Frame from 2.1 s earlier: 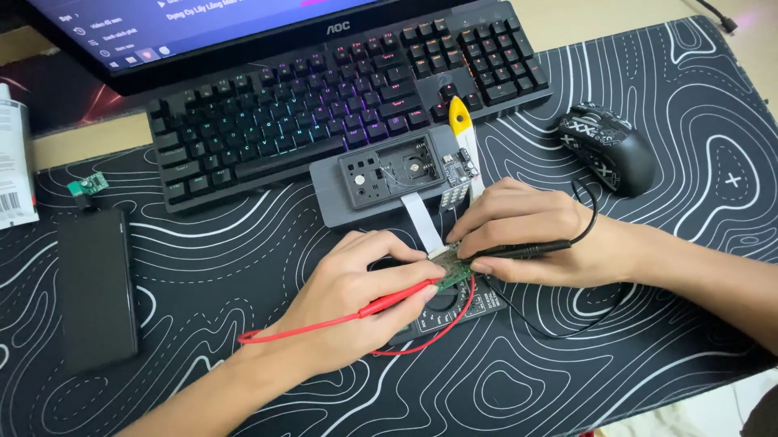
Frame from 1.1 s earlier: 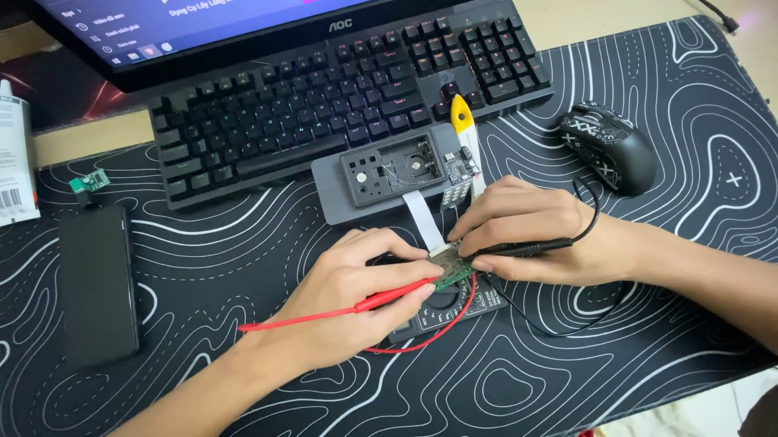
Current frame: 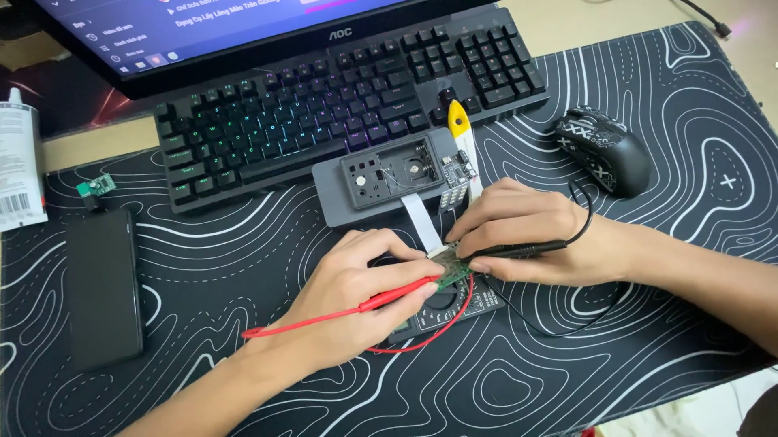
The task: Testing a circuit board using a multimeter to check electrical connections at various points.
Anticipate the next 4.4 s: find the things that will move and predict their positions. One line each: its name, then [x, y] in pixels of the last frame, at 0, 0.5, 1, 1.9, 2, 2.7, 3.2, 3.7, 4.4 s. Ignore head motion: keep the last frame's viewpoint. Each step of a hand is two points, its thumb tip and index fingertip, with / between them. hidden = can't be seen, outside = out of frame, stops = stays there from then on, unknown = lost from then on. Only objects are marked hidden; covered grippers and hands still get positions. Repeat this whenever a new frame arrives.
black multimeter probe: [519, 249] [521, 245] [521, 245] [528, 252] [528, 253] [516, 263] [518, 265] [510, 267] [518, 239]
right hand: [477, 270]/[458, 258] [481, 270]/[464, 259] [482, 271]/[461, 257] [491, 282]/[467, 270] [492, 285]/[469, 274] [479, 289]/[452, 272] [480, 288]/[456, 275] [473, 287]/[448, 269] [474, 264]/[458, 251]

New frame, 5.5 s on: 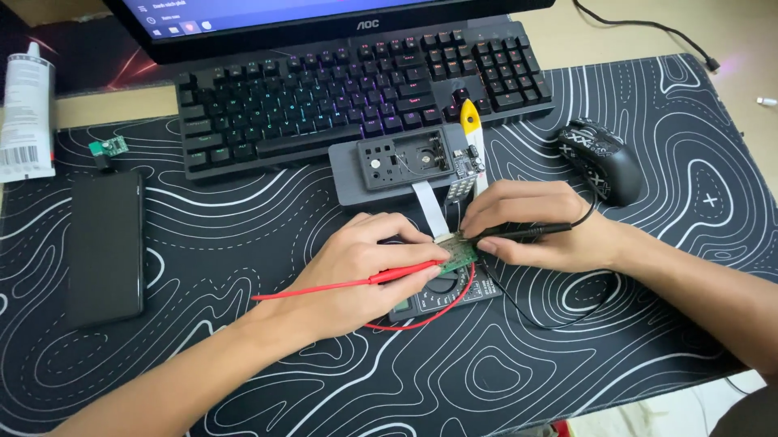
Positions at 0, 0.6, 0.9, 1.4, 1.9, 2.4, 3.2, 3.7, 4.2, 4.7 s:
black multimeter probe: [524, 232] [528, 229] [526, 229] [531, 227] [529, 229] [525, 240] [527, 238] [526, 239] [524, 232] [503, 224]

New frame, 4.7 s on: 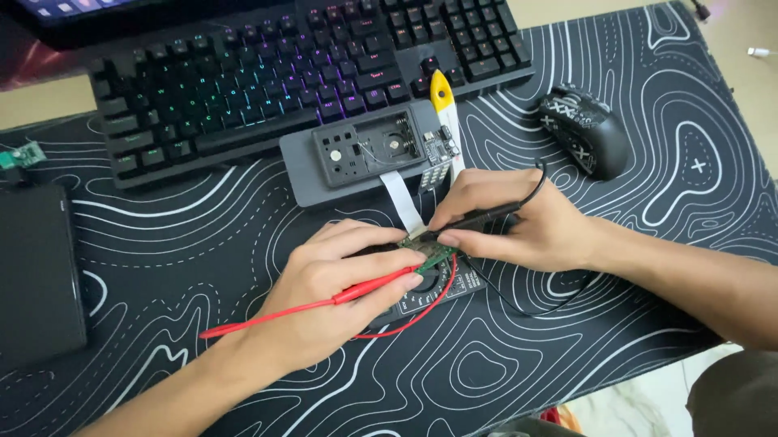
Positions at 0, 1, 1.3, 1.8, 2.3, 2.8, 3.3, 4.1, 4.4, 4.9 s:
black multimeter probe: [478, 218] [479, 219] [496, 215] [495, 213] [491, 220] stops
right hand: [445, 242]/[428, 229] [448, 241]/[435, 229] [455, 239]/[447, 230] [457, 235]/[450, 228] [455, 240]/[447, 235] [453, 245]/[440, 233] stops

